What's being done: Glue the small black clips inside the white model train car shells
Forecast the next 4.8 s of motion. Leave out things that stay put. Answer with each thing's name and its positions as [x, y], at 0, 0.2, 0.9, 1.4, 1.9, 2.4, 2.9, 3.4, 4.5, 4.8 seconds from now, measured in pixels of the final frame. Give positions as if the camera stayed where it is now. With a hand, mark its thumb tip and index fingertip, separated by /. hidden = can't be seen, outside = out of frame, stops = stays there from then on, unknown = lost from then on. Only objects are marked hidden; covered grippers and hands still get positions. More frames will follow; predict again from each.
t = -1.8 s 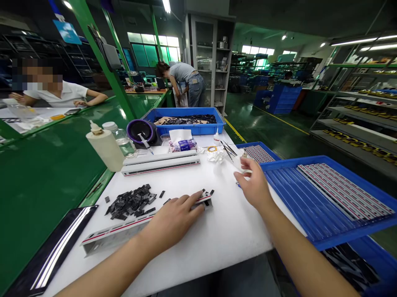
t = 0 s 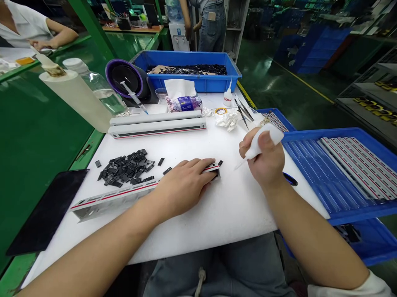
small white glue squeeze bottle: [264, 140] [245, 160] [236, 162] [236, 161] [237, 161] [239, 160] [260, 151] [252, 126] [225, 143] [225, 143]
right hand: [263, 130]/[248, 148] [232, 158]/[231, 169] [222, 160]/[230, 172] [221, 160]/[230, 173] [221, 159]/[229, 172] [223, 158]/[231, 170] [258, 141]/[246, 156] [247, 128]/[243, 119] [266, 116]/[267, 117] [274, 109]/[277, 113]

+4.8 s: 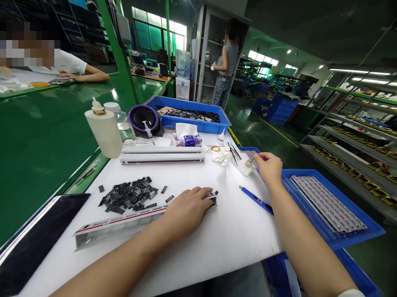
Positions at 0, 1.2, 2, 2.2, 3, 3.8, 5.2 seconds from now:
thin dark needle applicator: [253, 157] [229, 201] [267, 244] [266, 249] [271, 280] [271, 280] [248, 149]
right hand: [258, 154]/[260, 157] [235, 199]/[234, 202] [279, 248]/[281, 255] [277, 256]/[282, 268] [279, 276]/[279, 292] [272, 283]/outside [255, 154]/[257, 146]

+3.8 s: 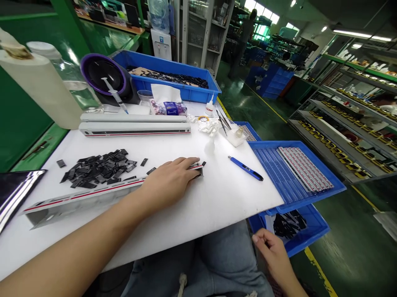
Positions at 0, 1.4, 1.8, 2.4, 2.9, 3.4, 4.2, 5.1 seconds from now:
white train car shell with red stripe: [121, 193] [117, 189] [119, 190] [143, 180] [184, 188] [166, 190] [172, 195] [180, 186]
small white glue squeeze bottle: [210, 147] [210, 147] [210, 147] [210, 147] [210, 147] [210, 147] [210, 147] [180, 130]
thin dark needle applicator: [251, 231] [236, 117] hidden hidden hidden hidden hidden hidden
small black clip: [203, 163] [203, 163] [203, 163] [202, 165] [229, 161] [72, 227] hidden hidden
left hand: [195, 178]/[198, 176] [192, 174]/[197, 173] [189, 171]/[192, 172] [123, 188]/[133, 158] [137, 215]/[151, 186] [88, 245]/[91, 209] [91, 249]/[99, 236] [116, 215]/[109, 216]
right hand: [251, 233]/[256, 246] [243, 121]/[246, 113] [207, 162]/[206, 163] [206, 166]/[203, 167] [232, 164]/[233, 164] [109, 220]/[99, 229] [158, 215]/[136, 217] [176, 135]/[174, 114]

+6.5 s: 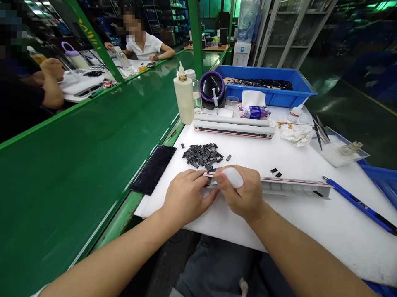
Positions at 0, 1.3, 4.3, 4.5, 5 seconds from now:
white train car shell with red stripe: [267, 186] [267, 185] [255, 181] [258, 185] [267, 192]
small white glue squeeze bottle: [230, 177] [231, 177] [299, 157] stops
thin dark needle applicator: hidden hidden outside [300, 169] [215, 184]
small black clip: [318, 194] [319, 193] [322, 194] [322, 196] [322, 204]
right hand: [217, 174]/[216, 182] [219, 174]/[217, 178] outside [359, 157]/[355, 167] [218, 188]/[215, 188]

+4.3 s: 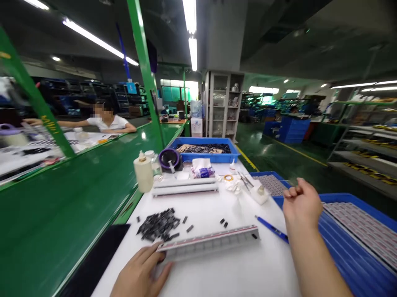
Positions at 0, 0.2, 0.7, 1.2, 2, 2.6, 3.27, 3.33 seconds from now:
white train car shell with red stripe: [210, 242] [217, 243] [227, 246] [227, 245] [214, 242] [222, 245] [209, 246] [209, 246]
thin dark needle applicator: [288, 184] [219, 224] [168, 258] [166, 258] [232, 215] [263, 195] hidden hidden
small black clip: [254, 236] [253, 238] [248, 246] [249, 245] [255, 238] [258, 241] hidden hidden
left hand: [171, 261]/[165, 258] [170, 265]/[166, 265] [173, 267]/[168, 267] [172, 267]/[169, 265] [173, 264]/[167, 261] [172, 264]/[168, 261] [158, 266]/[165, 267] [158, 267]/[164, 268]
right hand: [298, 180]/[297, 185] [237, 209]/[240, 215] [171, 262]/[168, 263] [169, 260]/[166, 260] [272, 175]/[275, 175] [263, 195]/[262, 189] [245, 220]/[240, 228] [246, 220]/[239, 227]

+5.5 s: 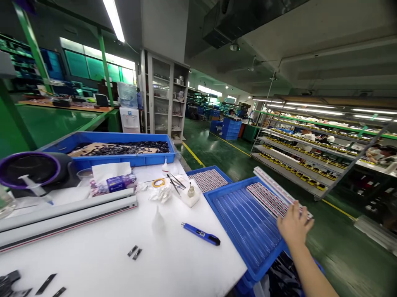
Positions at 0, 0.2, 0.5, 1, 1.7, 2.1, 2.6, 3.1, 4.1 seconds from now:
white train car shell with red stripe: [280, 191] [290, 175] [161, 261] outside outside outside outside outside outside
small black clip: [137, 254] [137, 254] [137, 254] [137, 254] [130, 277] outside outside hidden hidden
right hand: [282, 215]/[290, 204] [288, 215]/[313, 202] [203, 294]/[205, 264] outside [135, 270]/[132, 274] outside [125, 282]/[119, 295] [156, 226]/[162, 203] [155, 234]/[152, 227]

